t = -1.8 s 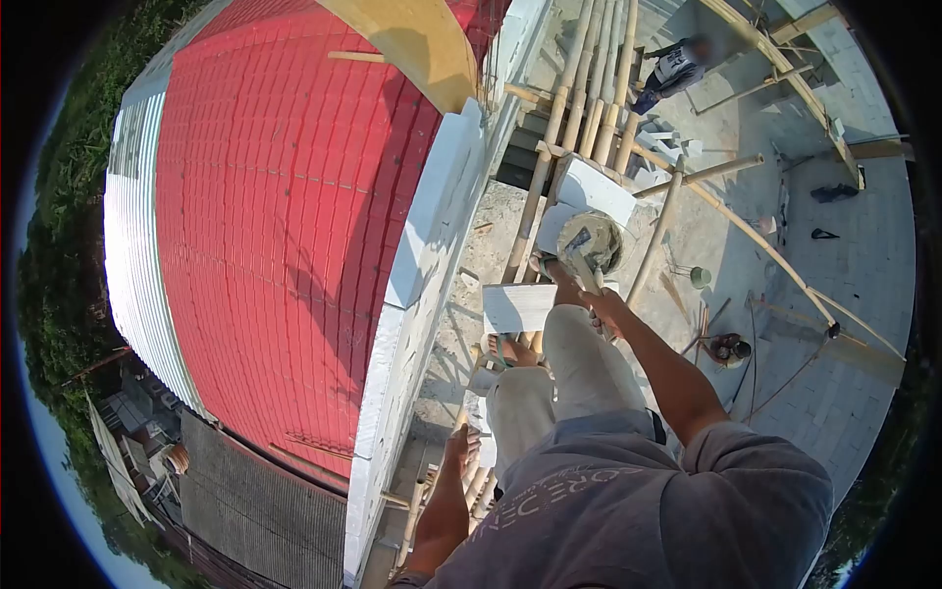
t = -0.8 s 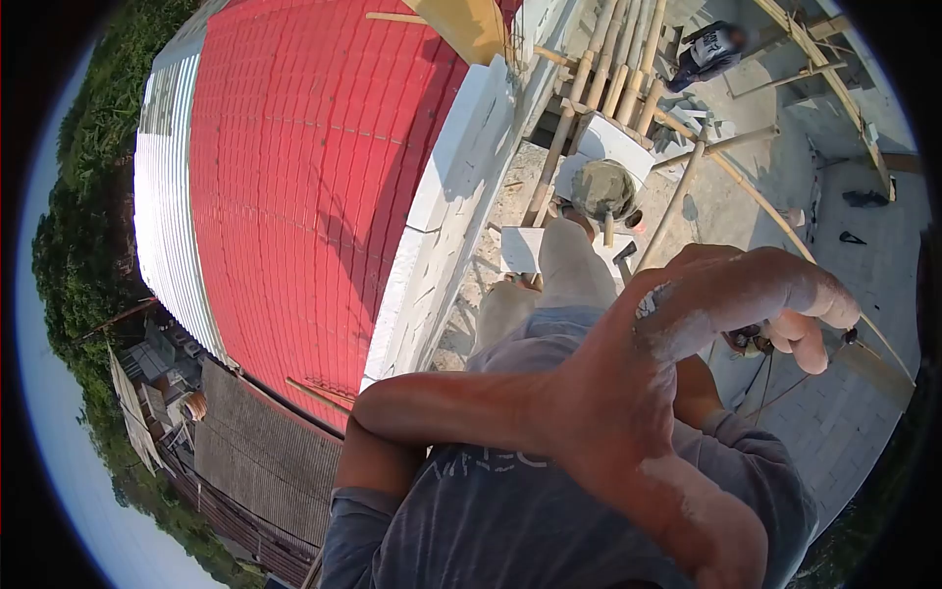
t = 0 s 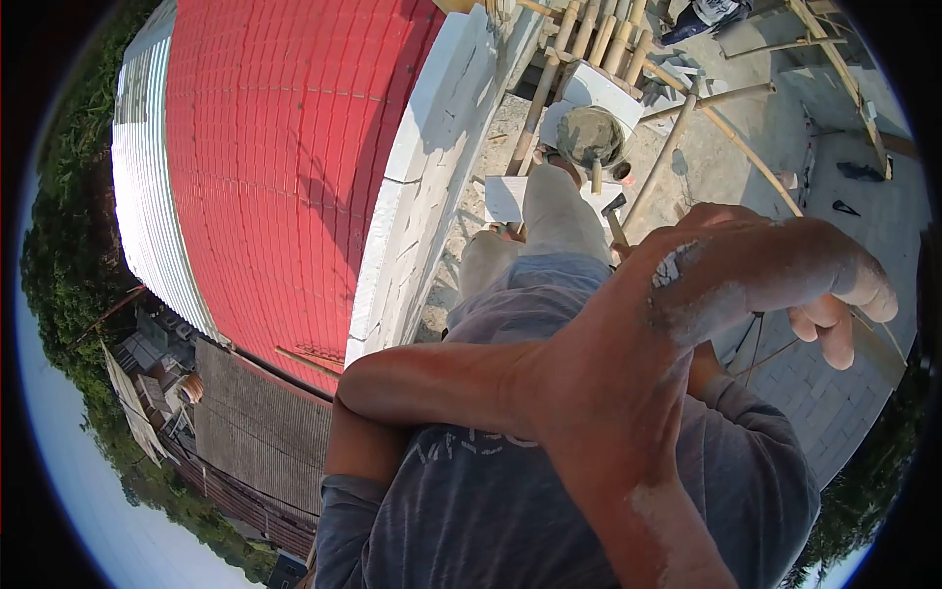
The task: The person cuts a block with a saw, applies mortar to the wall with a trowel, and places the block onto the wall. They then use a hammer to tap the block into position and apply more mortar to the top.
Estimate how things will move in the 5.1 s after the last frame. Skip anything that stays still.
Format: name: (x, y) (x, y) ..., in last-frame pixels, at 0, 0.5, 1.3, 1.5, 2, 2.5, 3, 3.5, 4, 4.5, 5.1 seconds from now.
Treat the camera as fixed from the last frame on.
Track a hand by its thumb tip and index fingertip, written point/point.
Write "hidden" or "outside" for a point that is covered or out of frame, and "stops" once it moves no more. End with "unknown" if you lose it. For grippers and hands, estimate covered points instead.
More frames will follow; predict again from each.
wooden-handled hammer: (617, 225) (624, 250) (643, 183) (634, 170) (616, 161) (623, 207) (623, 235) (610, 213) (595, 256) (608, 249) (604, 255)
left hand: outside/(853, 259) (456, 237)/(468, 243) (465, 376)/(491, 377) (492, 373)/(514, 375) (496, 367)/(512, 365) (410, 329)/(422, 326) (399, 300)/(412, 299) (389, 301)/(401, 302) (369, 269)/(380, 274) (374, 250)/(383, 256) (384, 281)/(395, 284)
right hand: (610, 252)/(614, 268) (615, 254)/(619, 271) (639, 188)/(652, 197) (633, 177)/(647, 184) (616, 168)/(631, 175) (616, 214)/(628, 226) (611, 235)/(619, 248) (600, 218)/(604, 236) (588, 254)/(589, 267) (600, 245)/(592, 266) (590, 259)/(592, 272)

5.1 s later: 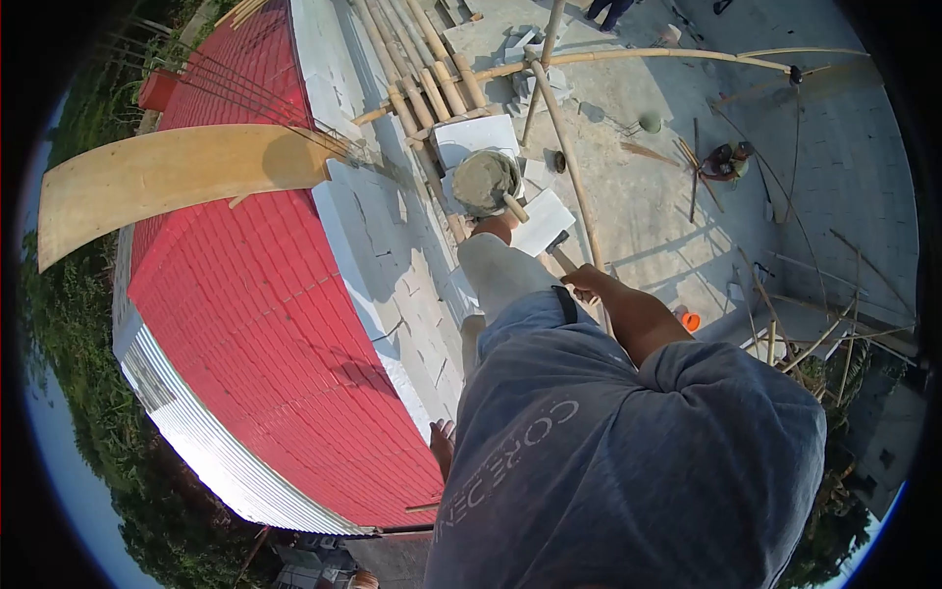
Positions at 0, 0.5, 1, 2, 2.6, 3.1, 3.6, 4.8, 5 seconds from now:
wooden-handled hammer: (567, 265) (566, 211) (521, 147) (468, 107) (458, 91) (451, 116) (470, 155) (481, 183) (481, 183)
mortar bucket with trowel: (487, 183) (487, 183) (487, 183) (466, 161) (459, 128) (470, 122) stops
left hand: (424, 417)/(438, 412) (452, 426)/(464, 423) (466, 409)/(480, 408) (472, 398)/(485, 397) (483, 396)/(498, 396) (475, 372)/(489, 372) (479, 370)/(493, 369) (520, 378)/(532, 373) (536, 379)/(548, 373)
right hand: (558, 278)/(570, 285) (563, 233)/(570, 231) (517, 167)/(522, 164) (470, 135)/(472, 134) (455, 112)/(457, 114) (446, 122)/(450, 122) (481, 177)/(485, 162) (463, 208)/(466, 207) (461, 223)/(463, 220)

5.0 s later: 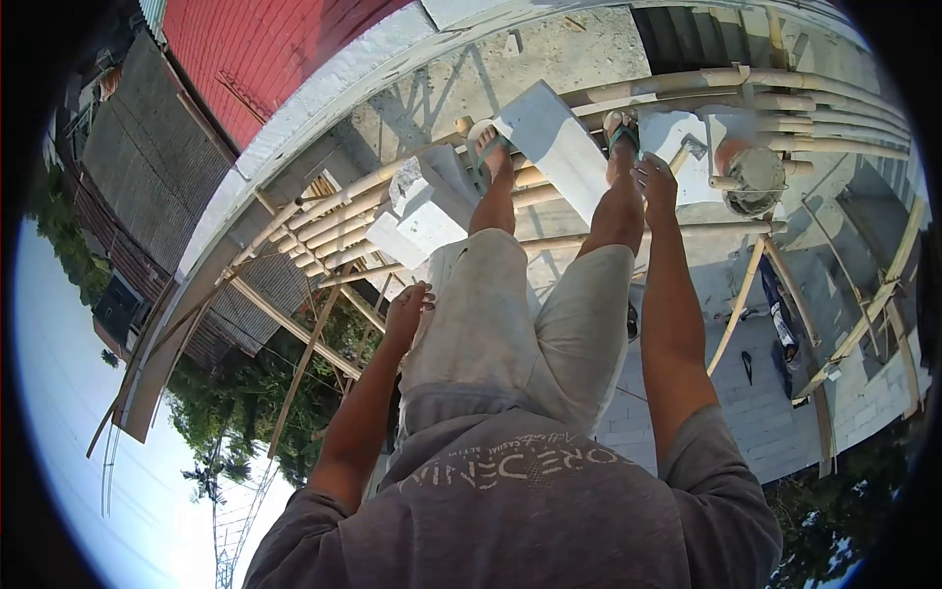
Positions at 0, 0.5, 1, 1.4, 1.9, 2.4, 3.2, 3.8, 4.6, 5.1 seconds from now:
left hand: (420, 281)/(431, 287) (443, 292)/(456, 295) (435, 284)/(451, 284) (364, 250)/(381, 239) (339, 210)/(356, 205) (313, 176)/(333, 166) (283, 179)/(300, 167) (353, 149)/(363, 142) (371, 129)/(379, 127) (615, 36)/(601, 25)
right hand: (645, 155)/(644, 149) (625, 144)/(626, 137) (610, 111)/(610, 105) (587, 136)/(587, 129) (656, 236)/(657, 229) (635, 292)/(634, 285) (559, 329)/(562, 324) (576, 336)/(576, 328) (587, 299)/(588, 292) (624, 301)/(621, 295)

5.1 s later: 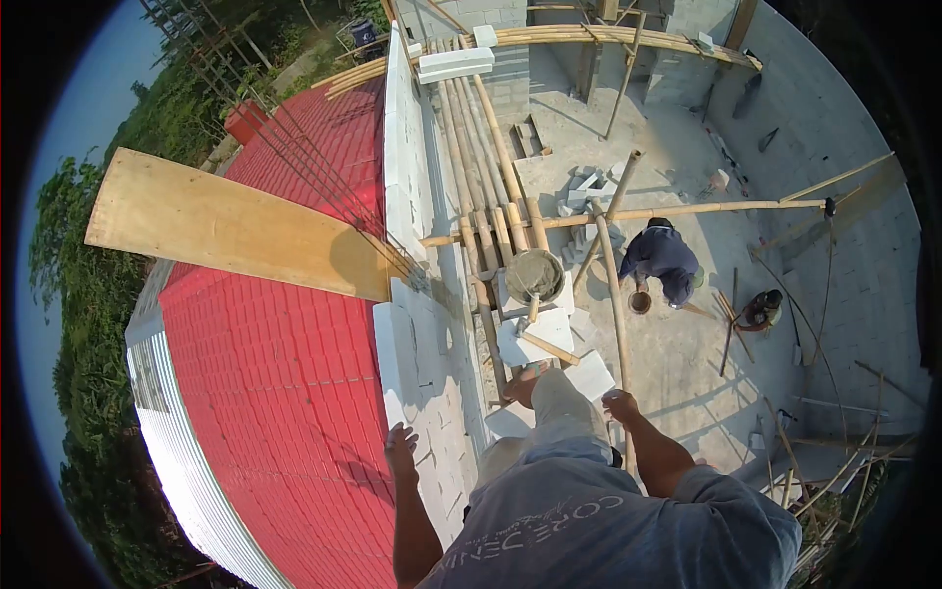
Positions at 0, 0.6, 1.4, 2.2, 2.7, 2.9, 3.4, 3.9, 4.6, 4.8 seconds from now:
left hand: (398, 424)/(402, 421) (261, 100)/(221, 117) (231, 107)/(212, 128) (229, 104)/(215, 128) (221, 112)/(225, 123) (205, 140)/(213, 148) (196, 165)/(208, 174) (211, 143)/(221, 154) (213, 137)/(217, 146) (216, 118)/(209, 135)
right hand: (601, 395)/(602, 395) (605, 368)/(604, 369) (647, 338)/(646, 339) (619, 323)/(616, 326) (586, 185)/(587, 190) (551, 139)/(551, 143) (548, 85)/(549, 88) (581, 101)/(584, 105) (537, 130)/(540, 135) (528, 123)/(529, 128)

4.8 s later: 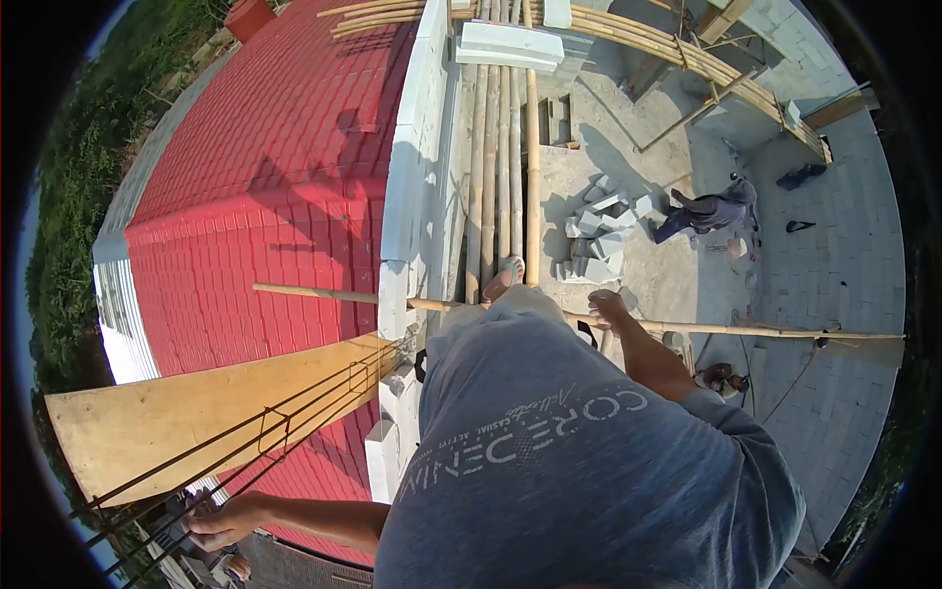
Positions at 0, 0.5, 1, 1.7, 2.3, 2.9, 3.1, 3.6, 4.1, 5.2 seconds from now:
left hand: (190, 524)/(186, 515) (196, 313)/(174, 255) (708, 64)/(726, 107) outside/(620, 14) (405, 286)/(406, 292) (405, 177)/(407, 182) (395, 190)/(396, 197) (369, 157)/(371, 164) (399, 157)/(400, 166) (428, 143)/(432, 149)
right hand: (589, 293)/(588, 294) (589, 252)/(587, 254) (598, 308)/(596, 310) (618, 253)/(614, 253) (617, 266)/(614, 269) (615, 193)/(613, 196) (609, 166)/(608, 170) (580, 150)/(581, 156) (552, 49)/(552, 55) (541, 55)/(546, 63)

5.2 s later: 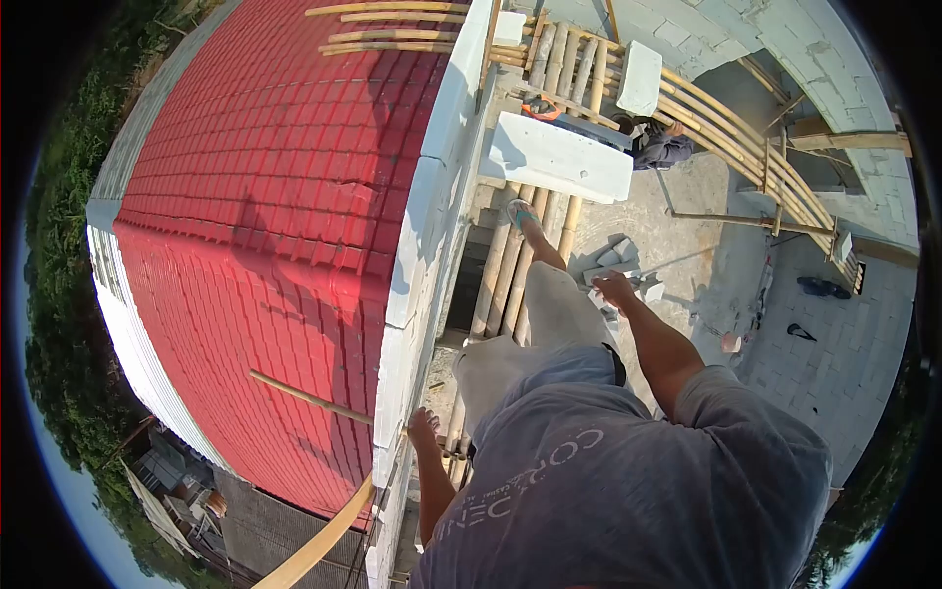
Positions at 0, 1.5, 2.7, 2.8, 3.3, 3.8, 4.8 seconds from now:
orange-handled hand saw: (571, 122) (566, 120) (562, 117) (534, 133) (463, 199) (440, 292) (449, 441)
left hand: (420, 405)/(424, 402) (433, 198)/(404, 202) (434, 277)/(448, 281) (426, 308)/(442, 306) (459, 419)/(475, 399) (475, 432)/(489, 413) (440, 459)/(449, 443)
right hand: (593, 272)/(596, 272) (532, 121)/(539, 118) (556, 90)/(570, 99) (532, 110)/(541, 117) (454, 183)/(476, 183) (441, 285)/(454, 274) (460, 449)/(444, 432)

